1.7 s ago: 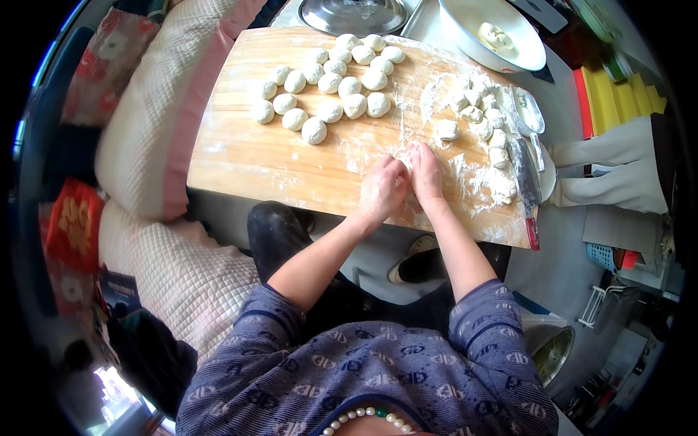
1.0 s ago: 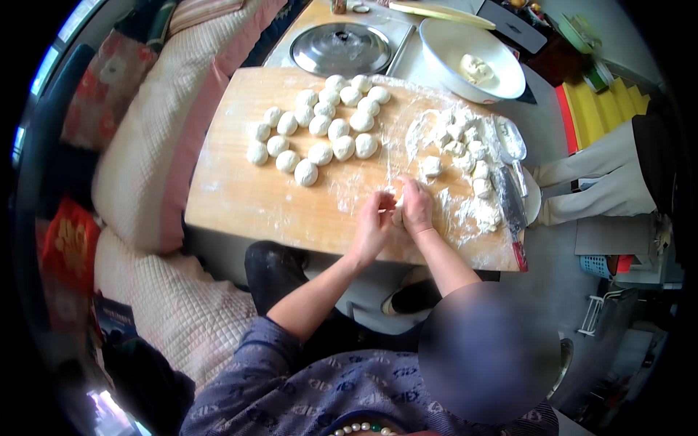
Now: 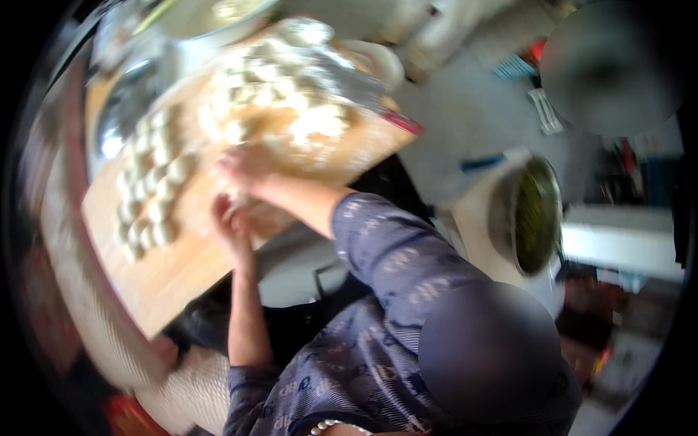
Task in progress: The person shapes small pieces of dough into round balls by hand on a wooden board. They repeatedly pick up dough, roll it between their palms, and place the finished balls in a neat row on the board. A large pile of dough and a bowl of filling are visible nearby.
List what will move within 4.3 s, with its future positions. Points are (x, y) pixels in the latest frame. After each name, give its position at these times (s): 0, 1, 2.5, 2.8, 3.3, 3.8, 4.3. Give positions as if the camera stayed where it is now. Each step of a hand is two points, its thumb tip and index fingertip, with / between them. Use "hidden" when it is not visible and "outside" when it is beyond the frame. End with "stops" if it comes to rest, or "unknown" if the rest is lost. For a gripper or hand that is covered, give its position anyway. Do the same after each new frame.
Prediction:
dough ball: (239, 197) (241, 184) (246, 189) (246, 191) (246, 193) (243, 182) (241, 177)
left hand: (241, 209)/(222, 194) (238, 204)/(213, 183) (245, 206)/(217, 183) (250, 208)/(221, 182) (252, 208)/(221, 181) (249, 205)/(215, 178) (246, 198)/(214, 174)
right hand: (225, 173)/(222, 169) (226, 160)/(219, 156) (231, 165)/(232, 164) (233, 162)/(235, 166) (233, 168)/(235, 169) (229, 157)/(231, 159) (225, 151)/(226, 153)

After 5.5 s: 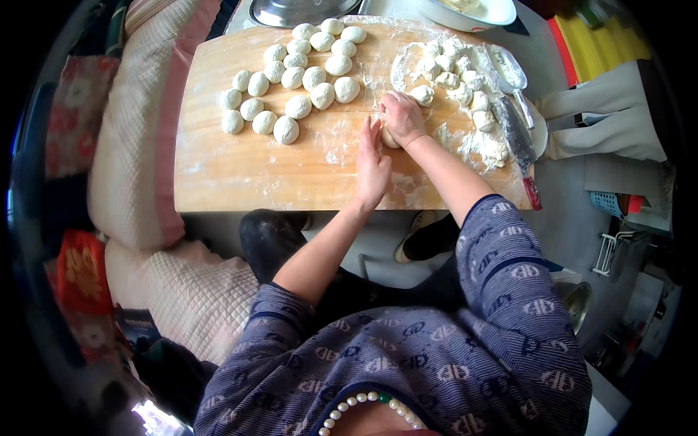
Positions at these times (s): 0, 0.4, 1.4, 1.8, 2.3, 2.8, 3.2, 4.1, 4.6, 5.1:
dough ball: (389, 137) (391, 138) (384, 149) (383, 148) (381, 156) (380, 150) (384, 146) stops
left hand: (383, 161)/(370, 116) (384, 163)/(373, 117) (386, 164)/(374, 120) (382, 168)/(370, 123) (381, 170)/(368, 127) (380, 164)/(368, 121) (368, 154)/(360, 118) (439, 171)/(448, 153) (419, 183)/(420, 180) (373, 148)/(372, 137)
right hand: (384, 106)/(385, 109) (387, 109)/(387, 110) (385, 114)/(384, 118) (384, 113)/(381, 117) (380, 121)/(378, 124) (379, 120)/(378, 121) (436, 123)/(432, 115) (472, 163)/(472, 159) (425, 184)/(424, 180) (479, 151)/(481, 145)

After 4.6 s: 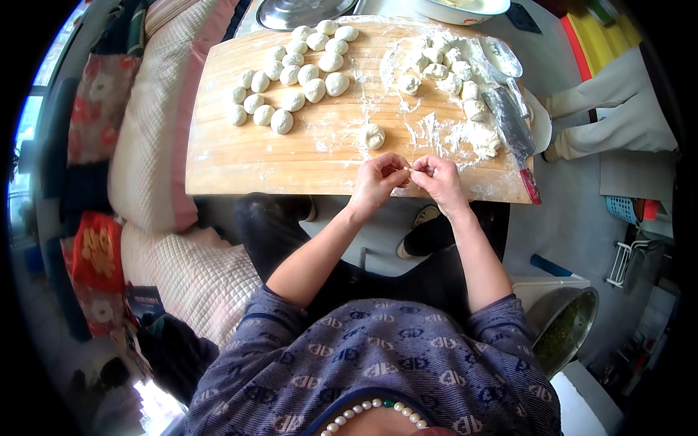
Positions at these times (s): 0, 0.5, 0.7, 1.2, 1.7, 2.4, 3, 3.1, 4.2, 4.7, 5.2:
dough ball: (373, 136) (373, 136) (373, 136) (373, 142) (374, 129) (380, 132) (378, 137) (381, 133) (327, 116) stops
small dough piece: (409, 84) (409, 84) (409, 84) (409, 84) (409, 84) (409, 84) (409, 84) (409, 84) (409, 85) (378, 123) (376, 140)
left hand: (407, 171)/(407, 169) (365, 138)/(365, 128) (365, 132)/(358, 118) (371, 146)/(369, 132) (367, 146)/(371, 119) (377, 157)/(366, 115) (375, 156)/(366, 112) (374, 156)/(365, 112) (337, 125)/(337, 117) (361, 141)/(359, 133) (376, 144)/(379, 131)
right hand: (414, 173)/(413, 169) (474, 144)/(477, 137) (486, 139)/(493, 138) (423, 122)/(421, 115) (379, 99)/(375, 93) (383, 98)/(379, 95) (382, 107)/(376, 104) (384, 106)/(378, 103) (425, 88)/(419, 83) (403, 84)/(396, 79) (382, 118)/(376, 117)

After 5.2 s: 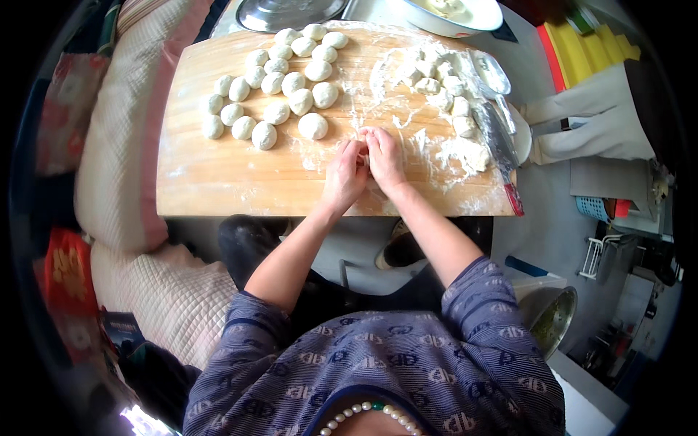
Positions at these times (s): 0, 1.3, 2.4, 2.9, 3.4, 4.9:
small dough piece: (363, 156) (354, 158) (366, 164) (374, 157) (382, 154) (391, 160)
left hand: (364, 161)/(367, 148) (465, 173)/(474, 164) (359, 165)/(360, 152) (358, 160)/(358, 138) (368, 161)/(369, 131) (375, 167)/(377, 148)
right hand: (370, 133)/(363, 131) (473, 169)/(474, 165) (373, 159)/(375, 152) (374, 121)/(368, 110) (377, 115)/(372, 105) (459, 166)/(469, 161)

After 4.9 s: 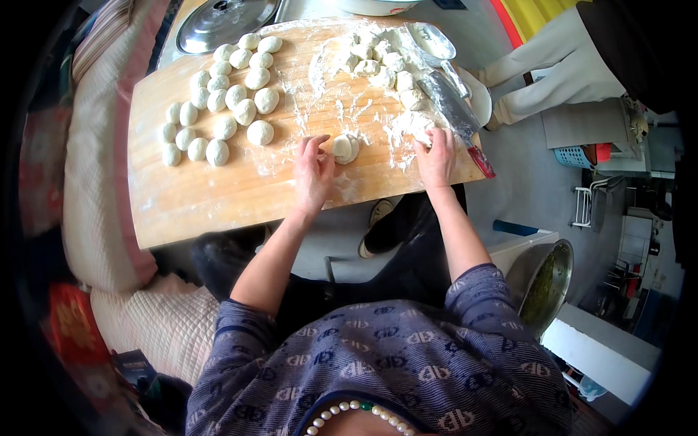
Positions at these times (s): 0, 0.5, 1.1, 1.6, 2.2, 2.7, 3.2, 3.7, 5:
small dough piece: (345, 148) (343, 148) (343, 148) (334, 158) (337, 160) (342, 157) (358, 160) (354, 162) (342, 159)
left hand: (330, 158)/(328, 139) (417, 152)/(427, 130) (343, 175)/(346, 168) (329, 158)/(326, 144) (327, 163)/(335, 148) (334, 177)/(336, 137) (316, 72)/(311, 50) (391, 47)/(395, 40) (331, 169)/(335, 141)
right hand: (418, 141)/(427, 134) (425, 142)/(427, 137) (366, 140)/(363, 135) (357, 119)/(358, 123) (335, 126)/(326, 117) (343, 122)/(338, 119) (358, 134)/(353, 130) (349, 139)/(345, 134) (346, 130)/(341, 130)

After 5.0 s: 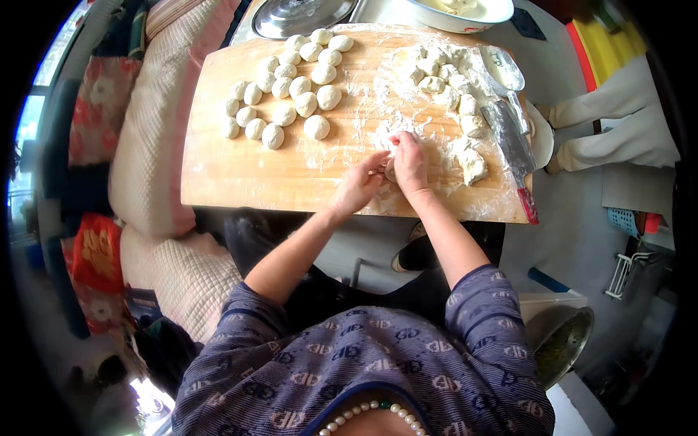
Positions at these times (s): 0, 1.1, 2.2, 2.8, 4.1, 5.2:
small dough piece: (392, 169) (402, 149) (407, 167) (404, 148) hidden hidden
left hand: (378, 176)/(388, 150) (388, 178)/(388, 133) (398, 188)/(401, 140) (390, 176)/(389, 131) (397, 178)/(393, 138) (382, 186)/(380, 143)
right hand: (401, 142)/(396, 141) (408, 122)/(409, 125) (413, 137)/(409, 143) (407, 119)/(409, 125) (405, 122)/(402, 123) (383, 143)/(390, 144)

